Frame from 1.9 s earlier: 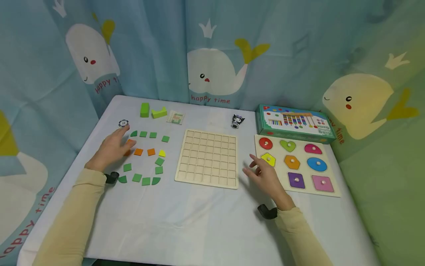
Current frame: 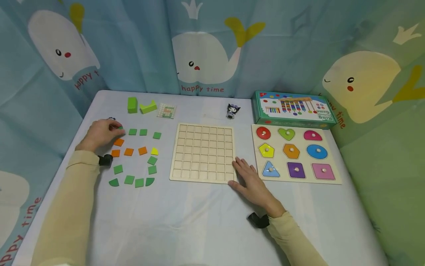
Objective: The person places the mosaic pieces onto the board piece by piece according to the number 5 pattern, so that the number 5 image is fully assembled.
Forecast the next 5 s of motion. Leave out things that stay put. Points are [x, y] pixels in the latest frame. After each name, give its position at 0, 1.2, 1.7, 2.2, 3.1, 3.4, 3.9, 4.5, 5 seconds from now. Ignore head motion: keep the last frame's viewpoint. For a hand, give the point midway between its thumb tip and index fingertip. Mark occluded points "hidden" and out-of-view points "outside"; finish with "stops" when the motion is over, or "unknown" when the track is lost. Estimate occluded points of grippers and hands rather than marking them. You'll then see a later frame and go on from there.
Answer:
green quarter-circle mosaic piece: [123, 132] [175, 125] [191, 129] [196, 130] [199, 134] stops
left hand: [131, 129] [186, 126] [202, 131] [208, 133] [207, 134] [184, 127] [145, 125] [130, 134] [127, 142]

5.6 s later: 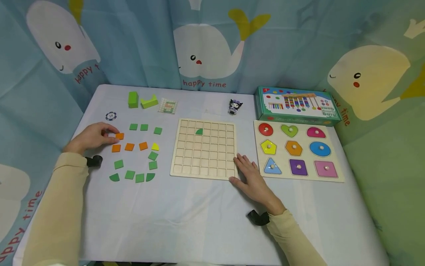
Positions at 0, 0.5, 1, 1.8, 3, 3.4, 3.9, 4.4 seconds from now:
orange square mosaic piece: [120, 136] [127, 131] [155, 131] [185, 132] [198, 137] stops
left hand: [127, 136] [135, 132] [162, 133] [193, 133] [206, 138] [204, 136] [182, 133] [141, 132]

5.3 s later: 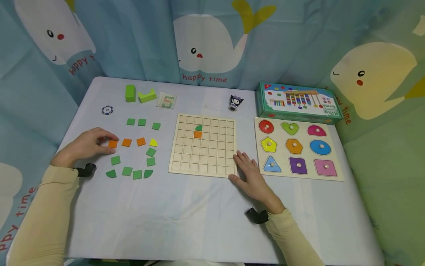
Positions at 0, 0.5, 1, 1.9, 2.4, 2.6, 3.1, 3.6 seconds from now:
orange square mosaic piece: [113, 144] [111, 144] [111, 137] [128, 125] [159, 120] [175, 121] [196, 136] [197, 142]
left hand: [124, 146] [123, 145] [124, 139] [140, 127] [172, 122] [186, 125] [206, 139] [207, 145]

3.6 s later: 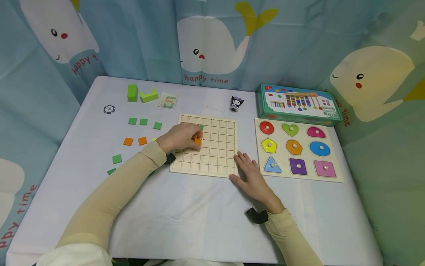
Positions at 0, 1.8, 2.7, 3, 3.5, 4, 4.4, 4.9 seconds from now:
green square mosaic piece: [132, 120] [132, 120] [132, 119] [140, 116] [157, 117] [180, 117] [198, 120] [207, 123]
left hand: [208, 145] [139, 119] [140, 119] [148, 118] [165, 119] [188, 118] [206, 121] [216, 125]

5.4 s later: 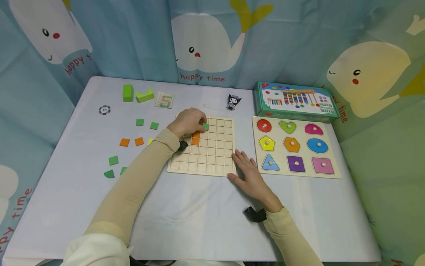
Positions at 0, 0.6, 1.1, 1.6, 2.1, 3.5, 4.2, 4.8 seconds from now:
green square mosaic piece: [140, 122] [140, 122] [140, 122] [140, 122] [140, 122] [155, 116] [183, 116] [205, 116]
left hand: [214, 127] [211, 125] [181, 118] [149, 118] [147, 123] [163, 117] [190, 118] [213, 117]

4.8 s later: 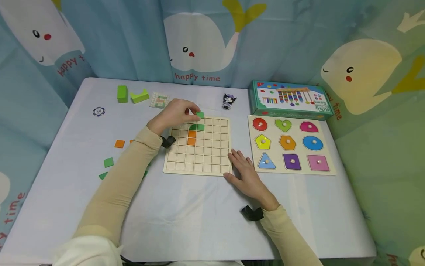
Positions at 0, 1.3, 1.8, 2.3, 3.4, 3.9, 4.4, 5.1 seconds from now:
green square mosaic piece: [200, 115] [208, 127] stops
green square mosaic piece: [149, 126] [149, 126] [149, 126] hidden [150, 126] [149, 125] [151, 120] [181, 114]
left hand: [208, 117] [219, 127] [210, 118] [184, 112] [158, 127] [158, 125] [160, 121] [189, 116]

